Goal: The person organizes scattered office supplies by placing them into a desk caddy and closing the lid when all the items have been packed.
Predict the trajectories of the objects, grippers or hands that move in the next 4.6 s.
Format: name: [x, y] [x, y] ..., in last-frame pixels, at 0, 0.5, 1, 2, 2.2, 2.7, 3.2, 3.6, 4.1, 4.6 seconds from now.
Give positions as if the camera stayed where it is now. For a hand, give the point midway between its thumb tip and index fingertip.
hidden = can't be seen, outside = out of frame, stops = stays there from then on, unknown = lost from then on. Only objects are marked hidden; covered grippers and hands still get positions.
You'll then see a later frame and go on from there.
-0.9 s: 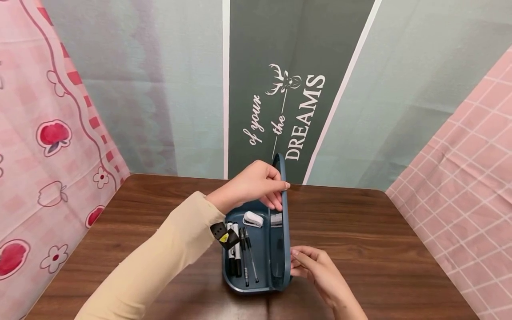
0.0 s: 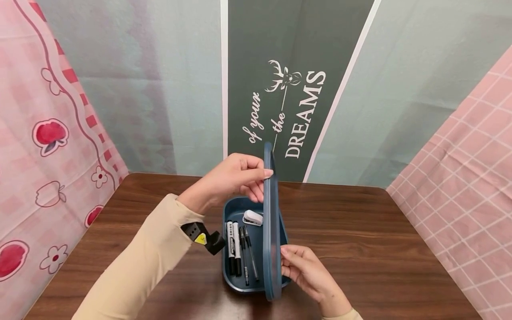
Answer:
blue plastic lid: [272, 222] [265, 220] [260, 241] [251, 240] stops
left hand: [272, 180] [240, 192] [228, 228] [226, 226] [226, 226] [226, 220] [251, 206] [251, 209] [251, 211] [245, 224]
right hand: [284, 256] [300, 247] [299, 255] [288, 259] [288, 257] [287, 243] [265, 205] [265, 206] [264, 208] [266, 226]

